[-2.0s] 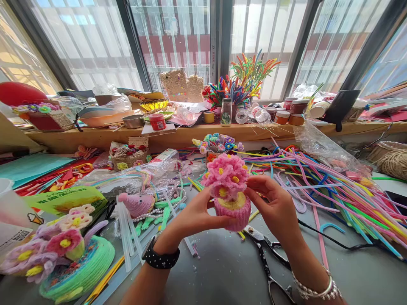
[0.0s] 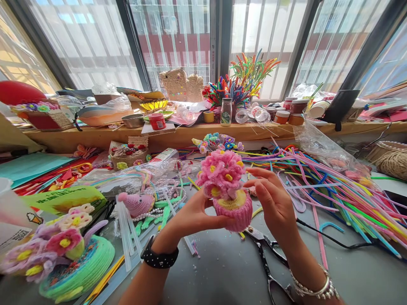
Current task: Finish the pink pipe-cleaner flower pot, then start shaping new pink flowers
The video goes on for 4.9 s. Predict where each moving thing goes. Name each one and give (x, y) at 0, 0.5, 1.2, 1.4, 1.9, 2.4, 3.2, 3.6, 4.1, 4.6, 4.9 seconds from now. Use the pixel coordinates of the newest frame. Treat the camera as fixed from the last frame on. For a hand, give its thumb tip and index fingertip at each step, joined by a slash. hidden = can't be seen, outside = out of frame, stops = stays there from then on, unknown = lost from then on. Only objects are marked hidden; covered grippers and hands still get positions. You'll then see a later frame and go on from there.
pink pipe-cleaner flower pot: (227, 191) (228, 191) (222, 182) (229, 173) (221, 171) (217, 170) (188, 157) (192, 159) (208, 165) (193, 159) (192, 159)
left hand: (237, 221)/(236, 193) (236, 221)/(236, 192) (224, 215)/(225, 177) (219, 198)/(219, 171) (229, 199)/(226, 179) (228, 198)/(220, 178) (200, 173)/(191, 163) (204, 174)/(193, 163) (217, 184)/(206, 170) (204, 174)/(195, 165) (203, 174)/(194, 164)
right hand: (256, 185)/(243, 188) (254, 187)/(242, 189) (238, 218)/(234, 181) (236, 208)/(239, 178) (235, 202)/(241, 173) (229, 202)/(230, 177) (221, 191)/(221, 185) (217, 194)/(218, 188) (236, 167)/(237, 169) (233, 216)/(225, 226) (236, 212)/(227, 216)

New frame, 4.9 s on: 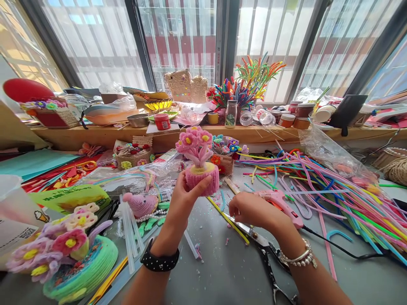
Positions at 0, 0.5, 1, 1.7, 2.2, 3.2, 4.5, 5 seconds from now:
pink pipe-cleaner flower pot: (198, 161) (199, 162) (209, 166) (227, 176) stops
left hand: (210, 176)/(200, 166) (210, 176)/(200, 166) (220, 184)/(209, 172) (233, 205)/(227, 184) (234, 203)/(228, 180) (233, 202)/(227, 179) (233, 202)/(226, 180) (234, 209)/(228, 181)
right hand: (240, 216)/(232, 219) (235, 223)/(230, 230) (236, 182)/(241, 184) (239, 178)/(245, 182) (251, 177)/(247, 177) (246, 179)/(243, 180) (245, 180)/(238, 182) (247, 176)/(244, 171)

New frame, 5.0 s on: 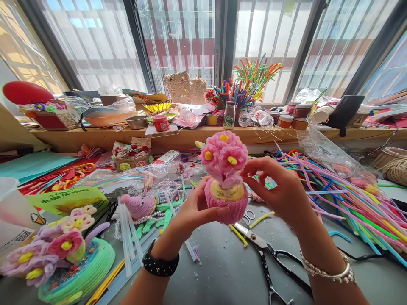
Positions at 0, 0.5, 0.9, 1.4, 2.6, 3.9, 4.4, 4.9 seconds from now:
pink pipe-cleaner flower pot: (225, 177) (228, 180) (212, 167) (216, 170) (216, 170) (209, 165) (200, 161) (195, 157)
left hand: (231, 211)/(225, 182) (232, 216)/(228, 184) (225, 190)/(204, 173) (227, 192)/(211, 177) (228, 190)/(213, 179) (219, 185)/(210, 170) (218, 184)/(208, 167) (206, 179)/(195, 165)
right hand: (244, 177)/(241, 173) (246, 178)/(241, 169) (241, 173)/(240, 163) (237, 177)/(236, 161) (236, 182)/(232, 165) (232, 180)/(236, 166) (220, 188)/(219, 174) (217, 205)/(214, 207)

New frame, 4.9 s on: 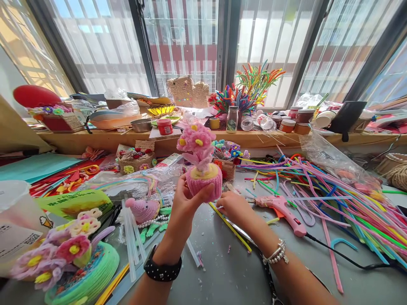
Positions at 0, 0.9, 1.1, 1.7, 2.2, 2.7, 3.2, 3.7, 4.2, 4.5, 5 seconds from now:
pink pipe-cleaner flower pot: (200, 162) (216, 168) (221, 170) (230, 175) (231, 175) (230, 175) (231, 175) (232, 176) (234, 178) stops
left hand: (212, 184)/(200, 169) (221, 189)/(215, 171) (227, 193)/(220, 172) (234, 200)/(229, 177) (235, 198)/(234, 176) (234, 198)/(235, 177) (237, 200)/(234, 176) (237, 203)/(234, 178) (235, 205)/(239, 186) (235, 206)/(236, 179) (228, 207)/(235, 183)
right hand: (220, 210)/(217, 211) (245, 178)/(247, 180) (249, 179)/(253, 178) (248, 178)/(246, 181) (249, 181)/(244, 182) (251, 181)/(244, 182) (252, 183)/(245, 182) (250, 181)/(248, 184) (254, 183)/(249, 181) (254, 184)/(248, 183) (257, 180)/(249, 178)

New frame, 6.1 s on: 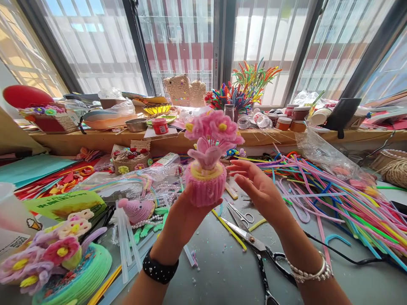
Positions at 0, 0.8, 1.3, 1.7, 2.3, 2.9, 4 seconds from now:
pink pipe-cleaner flower pot: (209, 159) (213, 158) (210, 160) (222, 166) (227, 169) (224, 168) (202, 147)
left hand: (194, 180)/(213, 173) (192, 176)/(207, 173) (191, 177)/(215, 180) (202, 180)/(230, 184) (207, 182)/(235, 188) (203, 180)/(231, 191) (184, 176)/(204, 172)
right hand: (233, 178)/(229, 166) (214, 204)/(213, 207) (226, 192)/(224, 195) (248, 178)/(243, 176) (246, 178)/(240, 178) (232, 195)/(233, 166) (228, 195)/(225, 195)

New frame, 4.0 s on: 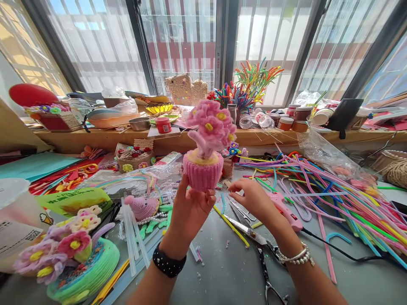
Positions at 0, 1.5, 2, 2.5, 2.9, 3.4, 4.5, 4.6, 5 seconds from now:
pink pipe-cleaner flower pot: (207, 147) (216, 157) (220, 160) (229, 162) (230, 163) (230, 162) (234, 165) (234, 165) (234, 160)
left hand: (189, 174)/(208, 171) (200, 177)/(220, 176) (203, 178)/(230, 183) (209, 179)/(236, 186) (209, 180)/(236, 188) (211, 180)/(238, 189) (213, 181)/(237, 187) (214, 183)/(234, 185) (215, 183)/(231, 177)
right hand: (231, 193)/(227, 193) (244, 175)/(244, 176) (244, 165)/(242, 165) (246, 169)/(251, 166) (245, 171)/(243, 168) (246, 169)/(243, 171) (252, 171)/(253, 165) (252, 170)/(254, 165) (254, 172)/(256, 168)

